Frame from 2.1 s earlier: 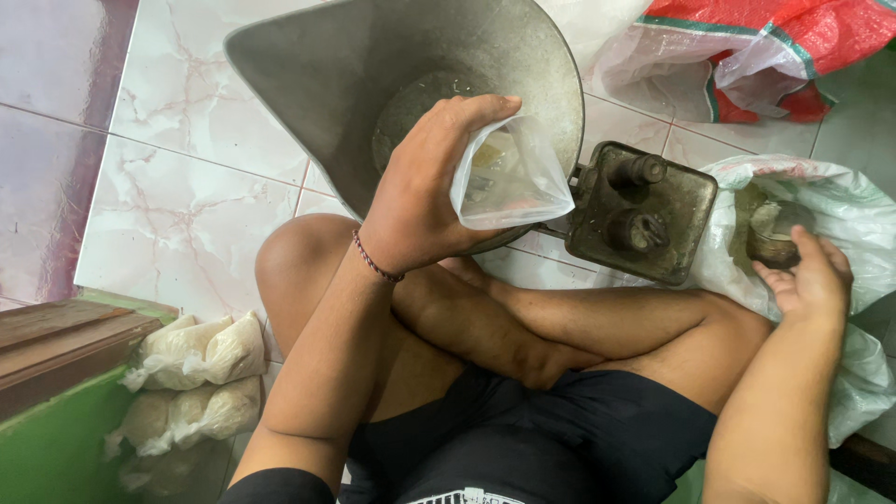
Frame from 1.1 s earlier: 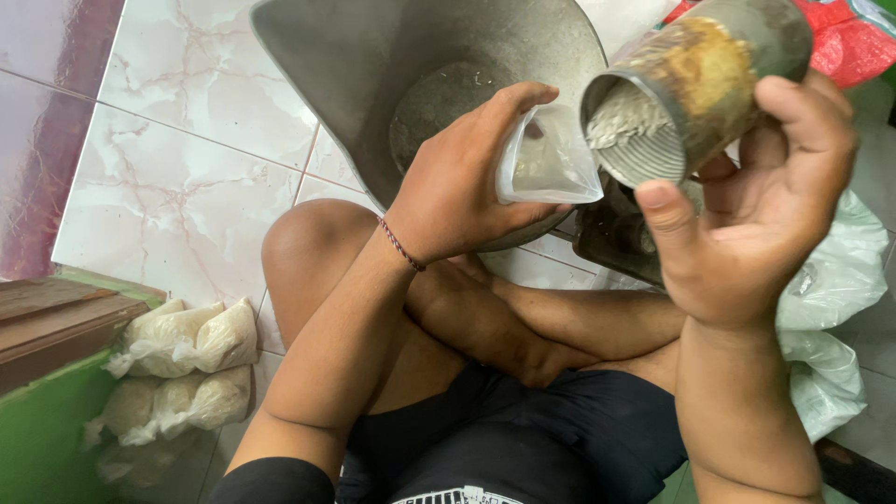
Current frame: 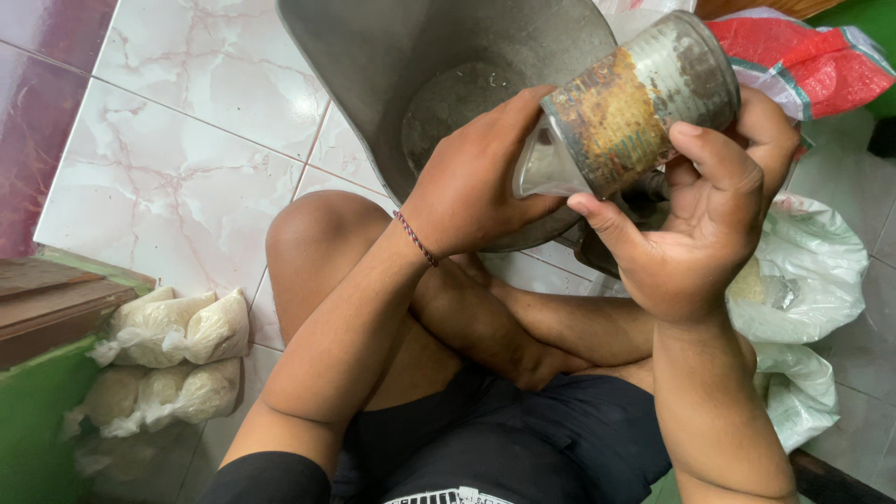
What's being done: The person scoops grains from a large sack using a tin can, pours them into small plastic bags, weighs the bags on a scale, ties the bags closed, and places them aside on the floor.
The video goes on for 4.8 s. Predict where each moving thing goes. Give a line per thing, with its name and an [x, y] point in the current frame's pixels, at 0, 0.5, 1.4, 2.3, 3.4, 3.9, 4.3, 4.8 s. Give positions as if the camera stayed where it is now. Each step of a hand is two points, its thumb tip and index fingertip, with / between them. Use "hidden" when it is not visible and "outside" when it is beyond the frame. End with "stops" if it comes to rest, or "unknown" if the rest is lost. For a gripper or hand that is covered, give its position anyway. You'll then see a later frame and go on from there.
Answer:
rusty tin can: [641, 105] [839, 187] [757, 251] [813, 279] [609, 108] [735, 151] [776, 322] [795, 403]
small clear plastic bag: [546, 165] [545, 156] [574, 151] [552, 147] [544, 158] [561, 149] [565, 161] [587, 166]
left hand: [571, 197]/[564, 99] [539, 191]/[548, 110] [590, 196]/[558, 170] [525, 141]/[499, 160] [535, 145]/[512, 156] [538, 142]/[511, 153] [544, 141]/[506, 160] [583, 176]/[570, 174]
right hand: [579, 199]/[682, 141] [861, 228]/[873, 206] [742, 252]/[788, 244] [848, 299]/[840, 282] [565, 180]/[659, 125] [728, 221]/[807, 173] unknown

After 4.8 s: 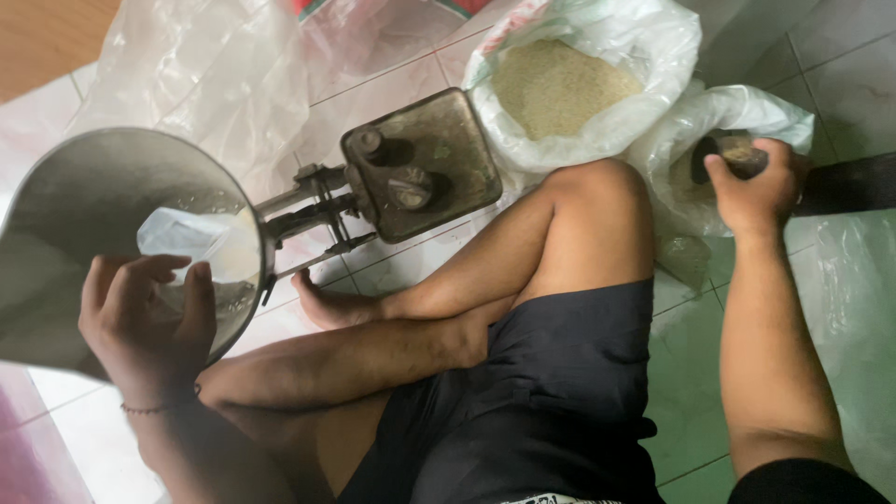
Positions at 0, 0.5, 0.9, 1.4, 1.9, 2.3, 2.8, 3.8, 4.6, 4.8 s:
rusty tin can: [731, 157] [703, 160] [730, 150] [743, 81] [276, 120] [63, 214] [58, 239] [595, 66] [519, 78] [531, 79]
small clear plastic bag: [193, 249] [182, 255] [186, 249] [198, 244] [212, 234] [209, 231] [205, 239] [210, 232] [197, 241] [197, 242]
left hand: [199, 259]/[183, 269] [223, 264]/[195, 251] [220, 257]/[220, 266] [217, 262]/[213, 251] [197, 288]/[195, 268] [184, 286]/[186, 274] [185, 287]/[184, 286] [178, 286]/[185, 267] [187, 276]/[200, 260] [185, 277]/[195, 261]
right hand: [715, 158]/[754, 143] [677, 171]/[708, 144] [753, 151]/[776, 147] [774, 98]/[804, 73] [323, 175]/[301, 70] [127, 273]/[67, 186] [139, 279]/[23, 230] [579, 67]/[603, 41] [510, 97]/[517, 59] [516, 82]/[537, 57]

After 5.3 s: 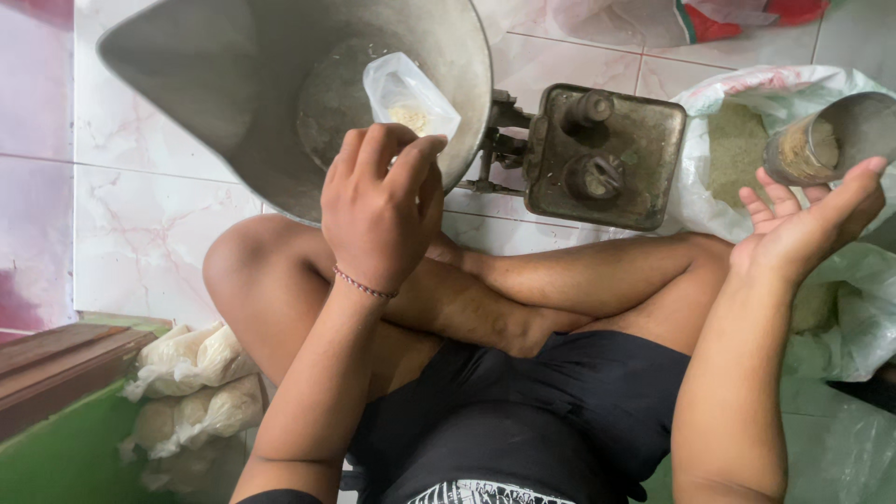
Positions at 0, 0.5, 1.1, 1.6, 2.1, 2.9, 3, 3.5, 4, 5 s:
rusty tin can: [829, 141] [518, 53] [413, 53] [415, 49] [740, 32] [761, 150] [757, 149] [753, 148] [809, 119] [434, 38]
small clear plastic bag: [409, 104] [406, 108] [394, 115] [394, 115] [394, 115] [412, 114] [419, 108] [394, 101] [395, 101] [390, 109]
left hand: [414, 154]/[436, 143] [379, 166]/[382, 161] [314, 205]/[304, 208] [315, 203]/[305, 207] [294, 150]/[292, 138] [379, 64]/[391, 77] [395, 84]/[384, 66] [360, 128]/[358, 65] [366, 131]/[374, 70] [378, 122]/[374, 75]
right hand: [872, 165]/[855, 160] [515, 129]/[593, 55] [401, 139]/[449, 61] [402, 137]/[468, 47] [776, 78]/[783, 44] [736, 160]/[799, 127] [730, 160]/[789, 129] [755, 148]/[790, 141] [854, 162]/[839, 141] [426, 112]/[462, 44]

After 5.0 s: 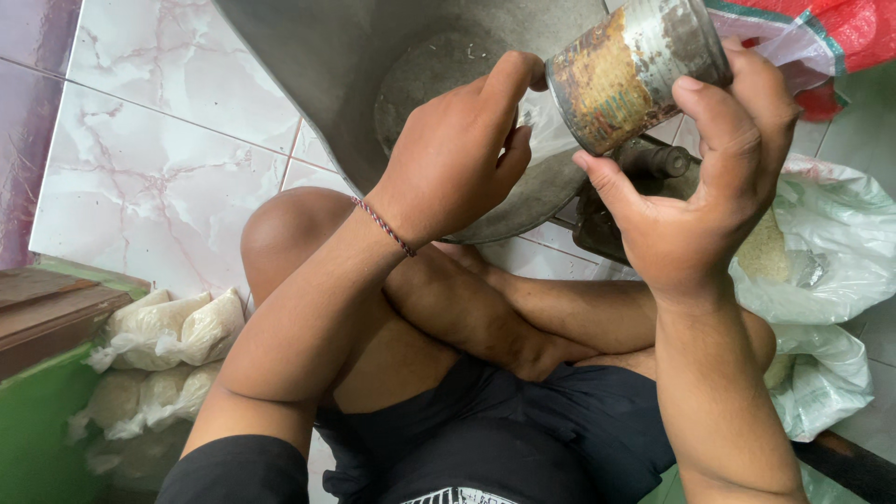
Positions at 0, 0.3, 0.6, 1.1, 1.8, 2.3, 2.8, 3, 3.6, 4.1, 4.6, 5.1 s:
rusty tin can: [637, 73] [738, 74] [834, 169] [779, 228] [752, 201] [755, 227] [758, 253] [789, 237] outside outside outside outside
large white sack of grain: [805, 241] [805, 241] [805, 241] [805, 241] [805, 241] [805, 241] [805, 241] [805, 241] [805, 241] [793, 239] outside [793, 261]
left hand: [514, 133]/[533, 86] [512, 133]/[533, 121] [555, 187]/[521, 160] [555, 170]/[523, 177] [549, 170]/[542, 178] [552, 171]/[547, 179] [557, 172]/[550, 181] [549, 177]/[555, 168] outside [822, 158]/[839, 154] outside [842, 210]/[868, 174]
right hand: [578, 138]/[687, 92] [690, 163]/[812, 98] [835, 200]/[879, 197] [765, 227]/[821, 225] [731, 209]/[770, 189] [762, 264]/[763, 254] [738, 274]/[761, 240] [771, 270]/[790, 238] [894, 306]/outside [889, 294]/outside outside outside

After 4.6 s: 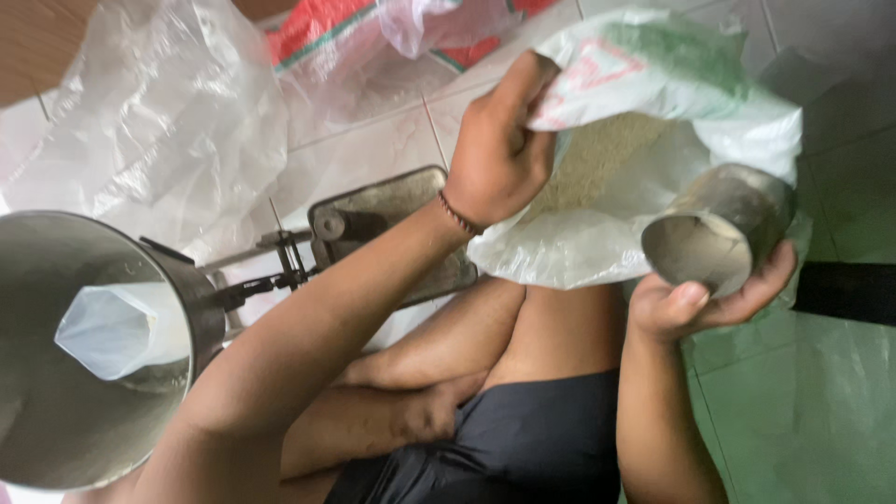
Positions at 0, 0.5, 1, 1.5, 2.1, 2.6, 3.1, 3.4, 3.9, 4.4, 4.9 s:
rusty tin can: [718, 231] [711, 176] [708, 232] [673, 248] [791, 153] [580, 132] [571, 146] [589, 156] [276, 238] outside outside
large white sack of grain: [630, 151] [593, 157] [574, 148] [541, 154] [599, 127] [609, 141] [597, 149] stops
left hand: [539, 120]/[550, 96] [543, 110]/[538, 60] [640, 56]/[656, 46] [523, 99]/[539, 92] [504, 206]/[505, 193] [516, 230]/[520, 252] [499, 316]/[495, 308] [126, 417]/[142, 412] [50, 359]/[22, 345] [36, 379]/[33, 342] [33, 375]/[27, 335]
right hand: [706, 275]/[783, 236] [723, 211]/[757, 159] [752, 280]/[741, 197] [730, 303]/[714, 219] [783, 205]/[855, 159] [561, 155]/[585, 116] [568, 149]/[594, 119] [609, 158]/[623, 122] [297, 286]/[319, 184] outside [33, 386]/outside

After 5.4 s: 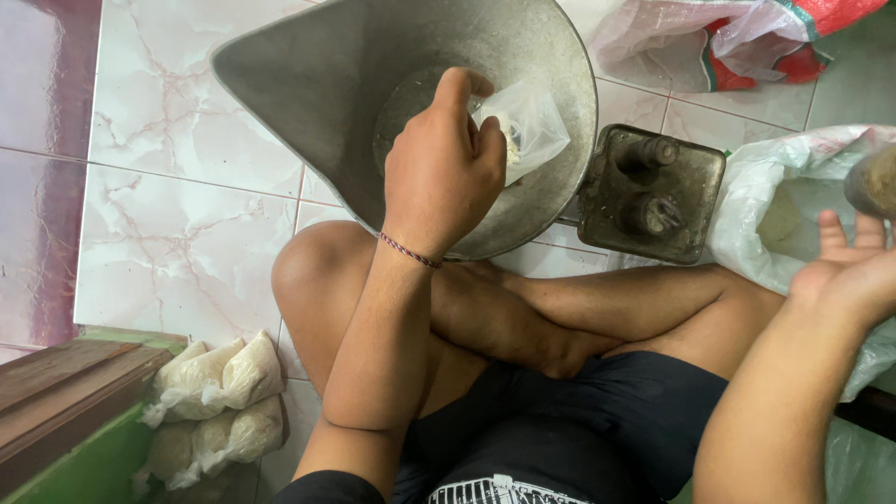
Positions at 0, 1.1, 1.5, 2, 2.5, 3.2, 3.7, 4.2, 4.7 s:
rusty tin can: [874, 183] [837, 218] [857, 194] [701, 95] [586, 98] [849, 191] [781, 227] [829, 218] [857, 128]
small clear plastic bag: [522, 130] [520, 138] [522, 136] [524, 137] [510, 147] [526, 136] [520, 140] stops
left hand: [483, 128]/[484, 103] [492, 112]/[482, 124] [498, 115]/[487, 124] [497, 119]/[487, 117] [497, 118]/[488, 116] [507, 105]/[487, 126] [511, 121]/[482, 132] [511, 120]/[483, 132] [504, 110]/[486, 134]
right hand: outside [867, 220]/[860, 226] outside/[881, 212] [681, 156]/[783, 104] [541, 163]/[626, 131] outside/[883, 203] [766, 231]/[793, 218] [857, 218]/[855, 219] outside/[884, 145]

